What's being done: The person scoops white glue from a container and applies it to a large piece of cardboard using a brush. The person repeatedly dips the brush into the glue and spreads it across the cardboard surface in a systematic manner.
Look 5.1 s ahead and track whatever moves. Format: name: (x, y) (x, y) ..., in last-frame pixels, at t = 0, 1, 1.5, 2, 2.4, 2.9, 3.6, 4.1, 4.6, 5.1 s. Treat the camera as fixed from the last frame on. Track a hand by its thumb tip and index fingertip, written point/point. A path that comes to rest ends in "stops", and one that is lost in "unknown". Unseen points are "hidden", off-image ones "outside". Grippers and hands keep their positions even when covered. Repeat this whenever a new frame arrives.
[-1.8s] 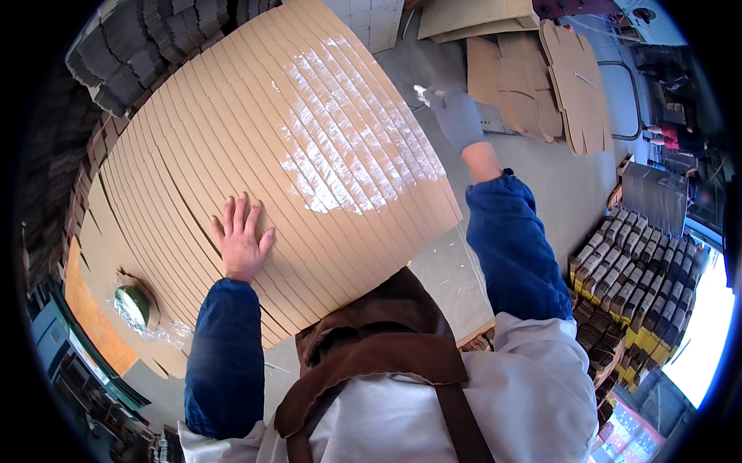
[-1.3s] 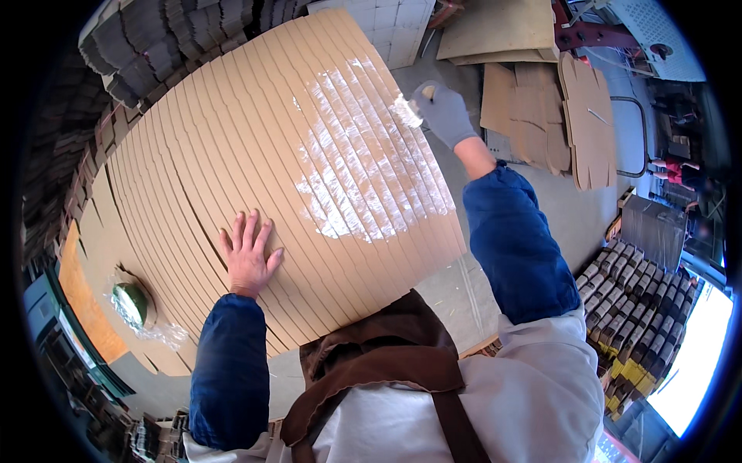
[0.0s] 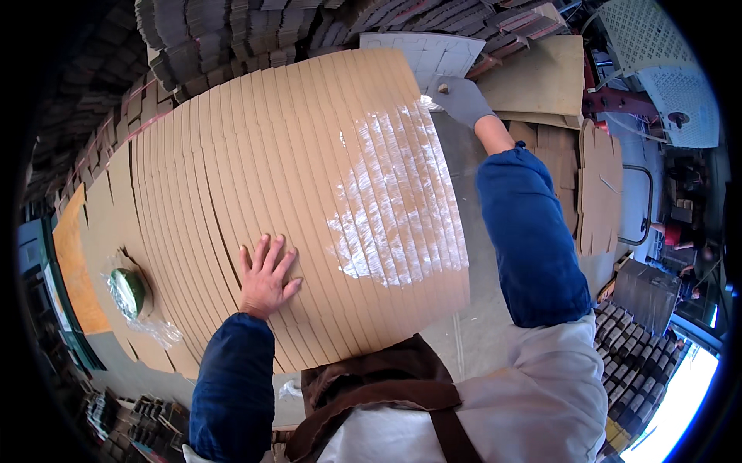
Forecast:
wooden-handled glue brush: (435, 98) (381, 98) (392, 109) (414, 101) (414, 125) (434, 161) (422, 190) (435, 198) (430, 240) (425, 257)
right hand: (429, 91)/(432, 88) (381, 91)/(387, 86) (398, 86)/(401, 89) (410, 85)/(413, 93) (421, 114)/(427, 114) (437, 169)/(439, 164) (414, 207)/(416, 201) (429, 212)/(431, 208) (421, 258)/(423, 251) (432, 267)/(434, 257)

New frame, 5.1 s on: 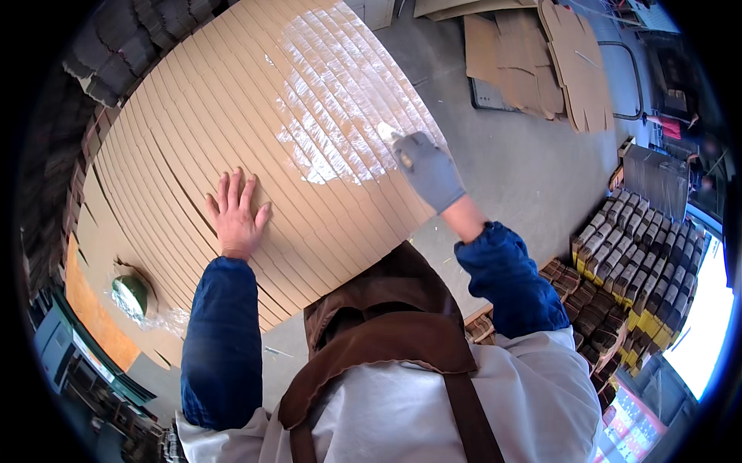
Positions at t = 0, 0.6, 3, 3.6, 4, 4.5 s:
wooden-handled glue brush: (395, 142) (458, 130) (108, 307) (123, 292) (120, 294) (132, 245)
right hand: (406, 151)/(405, 141) (465, 145)/(459, 135) (101, 303)/(101, 297) (119, 296)/(120, 285) (114, 296)/(112, 284) (123, 234)/(127, 237)

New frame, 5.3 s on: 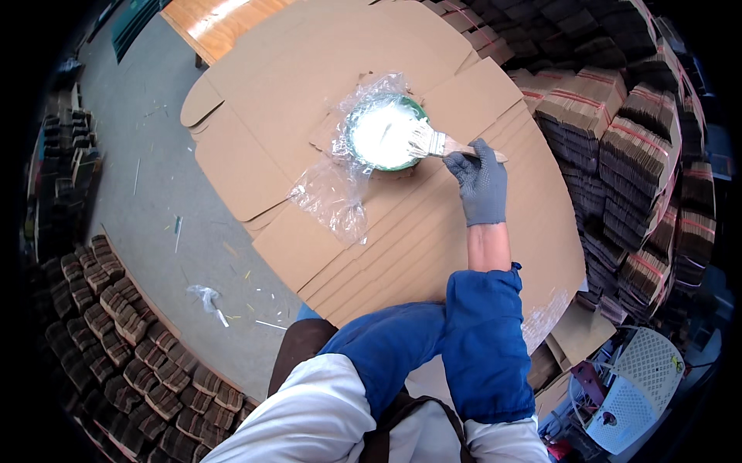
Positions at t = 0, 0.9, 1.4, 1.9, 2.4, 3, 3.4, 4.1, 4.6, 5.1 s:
wooden-handled glue brush: (445, 145) (512, 133) (575, 327) (548, 266) (553, 271) (557, 274) (565, 295) (539, 316) (523, 323) (511, 352)
right hand: (481, 143)/(473, 145) (527, 147)/(512, 136) (581, 339)/(577, 335) (563, 263)/(557, 265) (565, 268)/(560, 270) (570, 270)/(564, 273) (576, 287)/(573, 290) (546, 312)/(544, 315) (527, 318)/(523, 318) (517, 360)/(513, 356)

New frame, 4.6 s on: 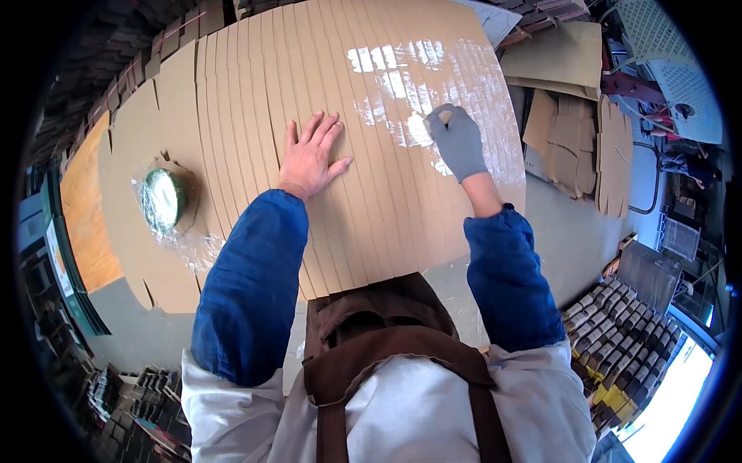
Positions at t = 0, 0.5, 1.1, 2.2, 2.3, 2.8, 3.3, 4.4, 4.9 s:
wooden-handled glue brush: (430, 125) (432, 171) (459, 178) (160, 180) (179, 162) (194, 144) (194, 145) outside (344, 57)
left hand: (346, 158)/(338, 124) (342, 161)/(334, 125) (348, 156)/(340, 122) (377, 132)/(375, 110) (377, 133)/(375, 109) (365, 128)/(362, 103) (376, 134)/(370, 108) (307, 179)/(302, 163) (308, 182)/(299, 159)
right hand: (422, 118)/(425, 121) (449, 170)/(446, 170) (462, 184)/(461, 178) (153, 161)/(160, 161) (172, 139)/(180, 144) (202, 110)/(205, 132) (201, 114)/(205, 133) outside (368, 39)/(364, 43)

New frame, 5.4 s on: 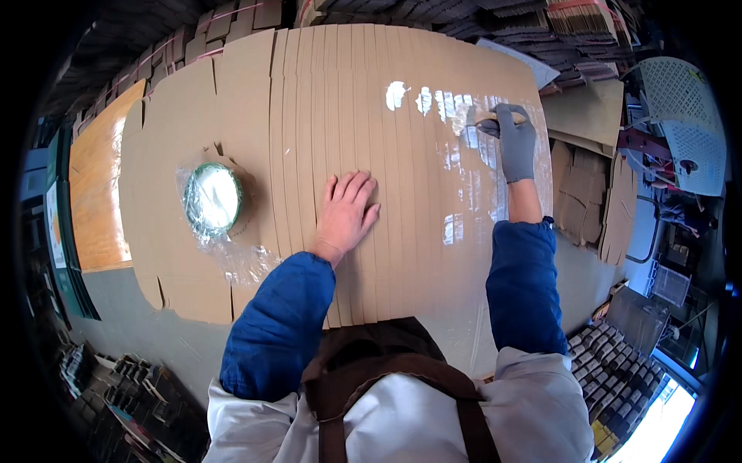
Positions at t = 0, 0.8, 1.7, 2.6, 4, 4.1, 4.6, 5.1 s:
wooden-handled glue brush: (485, 117) (449, 196) (498, 241) (499, 246) (485, 172) (509, 168) (441, 192) (458, 228)
left hand: (376, 207)/(372, 181) (368, 194)/(371, 175) (363, 195)/(362, 173) (353, 194)/(357, 173) (362, 199)/(366, 177) stops
right hand: (498, 109)/(493, 110) (453, 189)/(454, 192) (491, 254)/(493, 247) (494, 267)/(495, 260) (486, 176)/(487, 175) (505, 163)/(507, 163) (443, 203)/(444, 200) (461, 237)/(460, 233)

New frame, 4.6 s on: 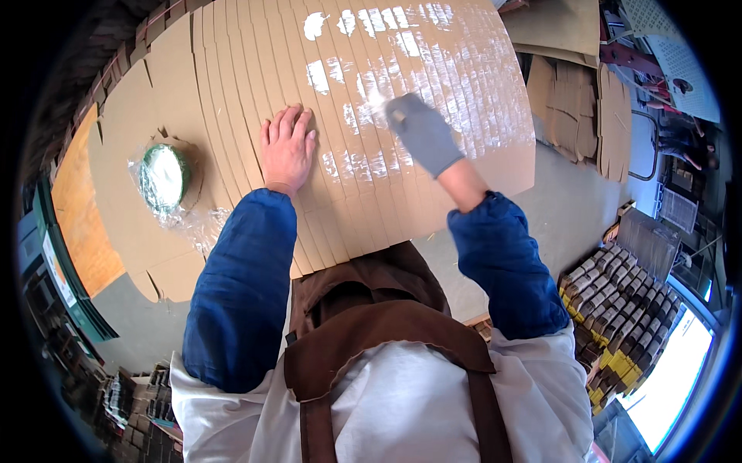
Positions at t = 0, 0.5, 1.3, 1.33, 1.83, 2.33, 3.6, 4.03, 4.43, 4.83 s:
wooden-handled glue brush: (386, 106) (413, 141) (453, 156) (463, 155) (448, 159) (503, 159) (449, 160) (484, 117) (428, 106) (478, 74)
right hand: (389, 117)/(392, 116) (418, 150)/(417, 147) (455, 173)/(454, 167) (454, 175)/(454, 169) (445, 185)/(444, 177) (497, 180)/(495, 173) (458, 171)/(457, 163) (473, 127)/(473, 121) (446, 112)/(446, 108) (469, 79)/(469, 78)

